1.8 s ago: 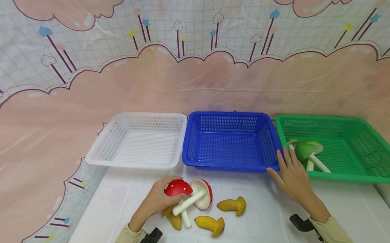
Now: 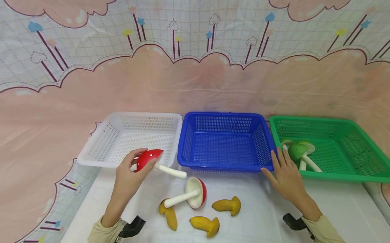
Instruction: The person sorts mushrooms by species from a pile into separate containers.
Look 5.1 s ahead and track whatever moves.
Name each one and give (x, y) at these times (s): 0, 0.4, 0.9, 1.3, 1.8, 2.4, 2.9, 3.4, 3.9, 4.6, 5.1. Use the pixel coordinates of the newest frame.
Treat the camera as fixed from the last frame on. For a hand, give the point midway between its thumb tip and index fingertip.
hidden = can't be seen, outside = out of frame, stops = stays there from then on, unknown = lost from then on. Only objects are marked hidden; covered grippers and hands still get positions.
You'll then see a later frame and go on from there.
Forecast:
red-capped toy mushroom with white stem: (156, 164) (170, 161) (178, 154) (187, 150) (197, 145) (207, 146) (206, 149) (207, 151) (206, 154) stops
left hand: (147, 156) (160, 151) (169, 144) (178, 139) (189, 136) (199, 136) (198, 140) (200, 142) (199, 146) (201, 145) (197, 152)

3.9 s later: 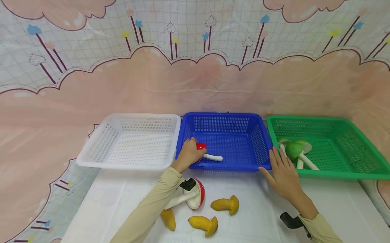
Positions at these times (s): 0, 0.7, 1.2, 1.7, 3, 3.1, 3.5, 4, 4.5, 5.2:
left hand: (197, 146) (198, 145) (195, 152) (191, 162) (176, 190) (175, 193) (173, 200) (174, 203) (172, 199) (170, 193)

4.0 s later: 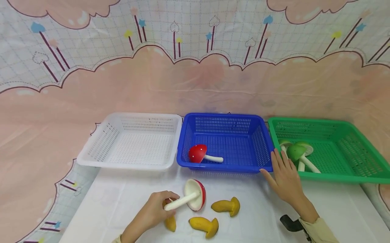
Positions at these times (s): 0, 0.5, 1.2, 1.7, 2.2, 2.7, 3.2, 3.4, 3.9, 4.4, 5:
red-capped toy mushroom with white stem: (190, 197) (190, 197) (191, 191) (196, 184) (202, 173) (211, 162) (220, 152) (225, 150) (236, 148) (240, 148) (243, 151)
left hand: (174, 205) (172, 201) (170, 195) (174, 188) (179, 177) (189, 166) (200, 156) (204, 153) (216, 150) (222, 151) (227, 153)

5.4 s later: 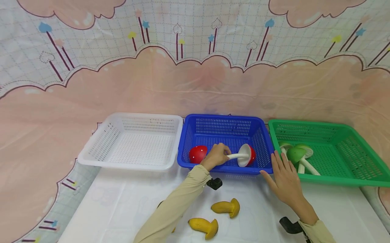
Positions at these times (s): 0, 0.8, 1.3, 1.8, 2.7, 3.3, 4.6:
left hand: (226, 156) (222, 160) (230, 152) (232, 153) (216, 165) (201, 177) (172, 199)

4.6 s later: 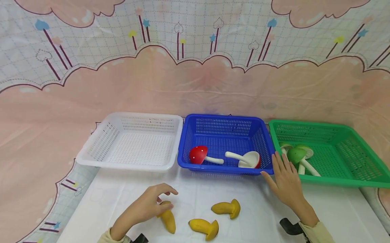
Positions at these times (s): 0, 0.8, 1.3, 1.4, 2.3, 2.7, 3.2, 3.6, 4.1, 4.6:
yellow toy mushroom: (168, 217) (167, 216) (168, 216) (169, 215) (160, 200) (156, 189) (150, 178) (148, 173) (145, 161) (143, 155)
left hand: (171, 200) (165, 210) (164, 210) (164, 210) (155, 192) (150, 184) (144, 174) (143, 167) (139, 156) (136, 148)

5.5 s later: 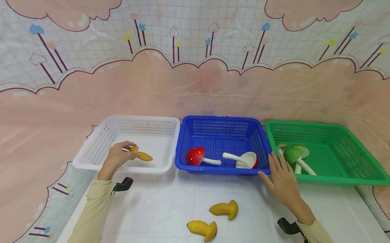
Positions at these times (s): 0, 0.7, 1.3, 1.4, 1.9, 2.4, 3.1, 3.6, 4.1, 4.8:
yellow toy mushroom: (141, 155) (144, 164) stops
left hand: (134, 150) (138, 156) (142, 148) (143, 147) (150, 155) (160, 170) (180, 193) (193, 210) (201, 228) (199, 227)

